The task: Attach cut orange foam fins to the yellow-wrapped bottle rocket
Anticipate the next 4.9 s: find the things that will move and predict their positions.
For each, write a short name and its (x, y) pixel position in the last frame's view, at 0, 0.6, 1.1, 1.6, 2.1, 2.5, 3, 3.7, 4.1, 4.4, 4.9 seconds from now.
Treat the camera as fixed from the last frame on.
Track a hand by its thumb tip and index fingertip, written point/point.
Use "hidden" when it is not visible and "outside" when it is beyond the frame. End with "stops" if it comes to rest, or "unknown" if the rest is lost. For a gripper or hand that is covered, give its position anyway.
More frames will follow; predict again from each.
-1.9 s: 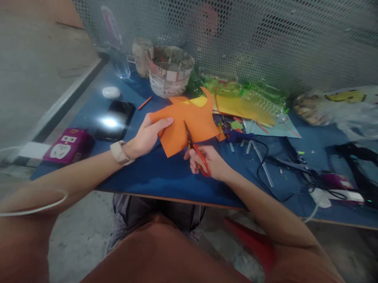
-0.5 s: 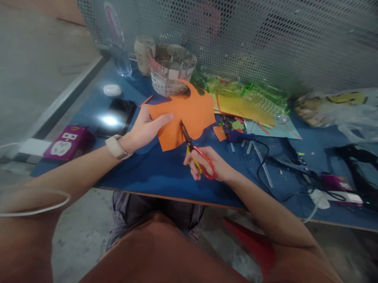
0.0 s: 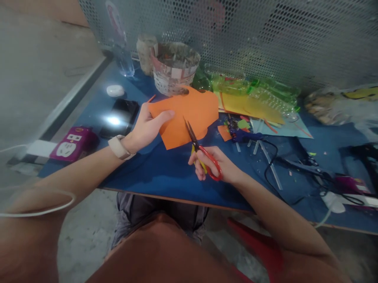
large irregular orange foam sheet: (186, 115) (185, 115) (187, 117) (190, 123) (191, 124) (191, 125) (190, 126) (192, 131) stops
left hand: (175, 110)/(174, 113) (178, 114)/(172, 122) (181, 117)/(174, 123) (192, 126)/(180, 130) (189, 130)/(178, 137) (189, 130)/(178, 138) (189, 130)/(177, 138) (191, 137)/(183, 139) (191, 136)/(180, 141) stops
right hand: (193, 150)/(191, 165) (192, 151)/(191, 165) (194, 148)/(190, 163) (194, 150)/(190, 163) (193, 150)/(195, 165) (194, 150)/(195, 162) (188, 153)/(199, 166) (193, 151)/(199, 167) (191, 153)/(197, 166) (188, 153)/(201, 166) (187, 154)/(201, 167)

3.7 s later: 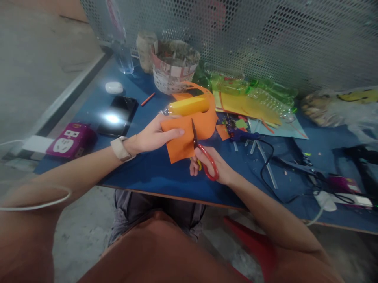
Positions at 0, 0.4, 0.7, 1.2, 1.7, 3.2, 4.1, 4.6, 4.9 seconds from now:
large irregular orange foam sheet: (191, 129) (191, 128) (192, 130) (192, 130) (192, 131) (192, 139) stops
left hand: (189, 134)/(182, 137) (190, 134)/(179, 139) (189, 135)/(178, 139) (189, 136)/(179, 141) (189, 137)/(183, 142) (192, 142)/(187, 147) (190, 146)/(194, 148) (189, 146)/(195, 148) (187, 148)/(195, 151)
right hand: (191, 149)/(197, 165) (190, 151)/(195, 164) (186, 150)/(199, 164) (186, 152)/(199, 165) (186, 153)/(200, 169) (187, 154)/(198, 167) (195, 157)/(196, 164) (202, 158)/(195, 166) (200, 154)/(195, 164)

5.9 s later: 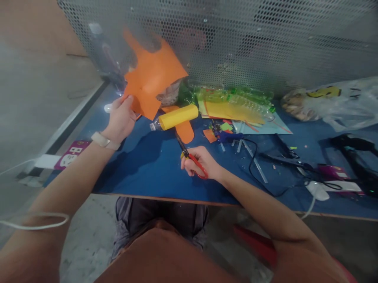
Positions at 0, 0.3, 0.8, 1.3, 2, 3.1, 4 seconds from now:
red and yellow scissors: (188, 156) (188, 156) (188, 155) (188, 153) (175, 80) (171, 81) (171, 81)
rectangular orange foam piece: hidden hidden hidden hidden (141, 98) (168, 146) (173, 151)
left hand: (136, 95)/(141, 98) (137, 95)/(135, 97) (128, 93)/(129, 90) (127, 93)/(130, 90) (134, 93)/(139, 86) (173, 132)/(169, 140) (173, 133)/(174, 142)
right hand: (176, 167)/(184, 169) (175, 166)/(184, 169) (175, 166)/(184, 169) (174, 158)/(184, 164) (178, 85)/(183, 84) (164, 130)/(175, 134) (175, 137)/(179, 139)

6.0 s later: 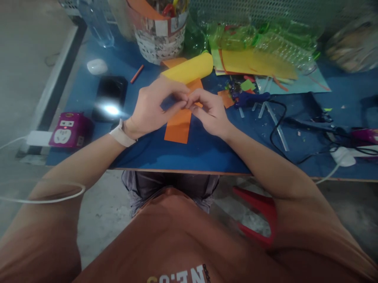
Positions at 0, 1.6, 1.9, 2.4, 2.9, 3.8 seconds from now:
rectangular orange foam piece: (178, 125) (179, 126) (179, 126) (179, 126) (179, 126) (181, 114)
right hand: (186, 107)/(183, 108) (184, 100)/(193, 94) (186, 98)/(195, 95) (189, 97)/(195, 99) (195, 90)/(194, 92) (184, 102)/(189, 103)

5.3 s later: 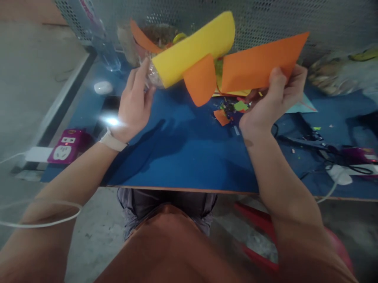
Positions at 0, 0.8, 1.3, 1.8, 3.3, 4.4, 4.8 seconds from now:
rectangular orange foam piece: (263, 64) (199, 106) (185, 125) (183, 130) (181, 139) stops
yellow-wrapped bottle rocket: (191, 50) (176, 101) (183, 102) (186, 105) (182, 106) stops
left hand: (153, 88)/(153, 57) (154, 103)/(160, 88) (160, 116)/(167, 99) (175, 116)/(179, 112) (182, 122)/(183, 122) stops
right hand: (275, 70)/(275, 77) (211, 93)/(214, 98) (188, 114)/(194, 114) (185, 120)/(188, 117) (183, 121)/(183, 122) (181, 124)/(183, 122) (181, 123)/(182, 122)

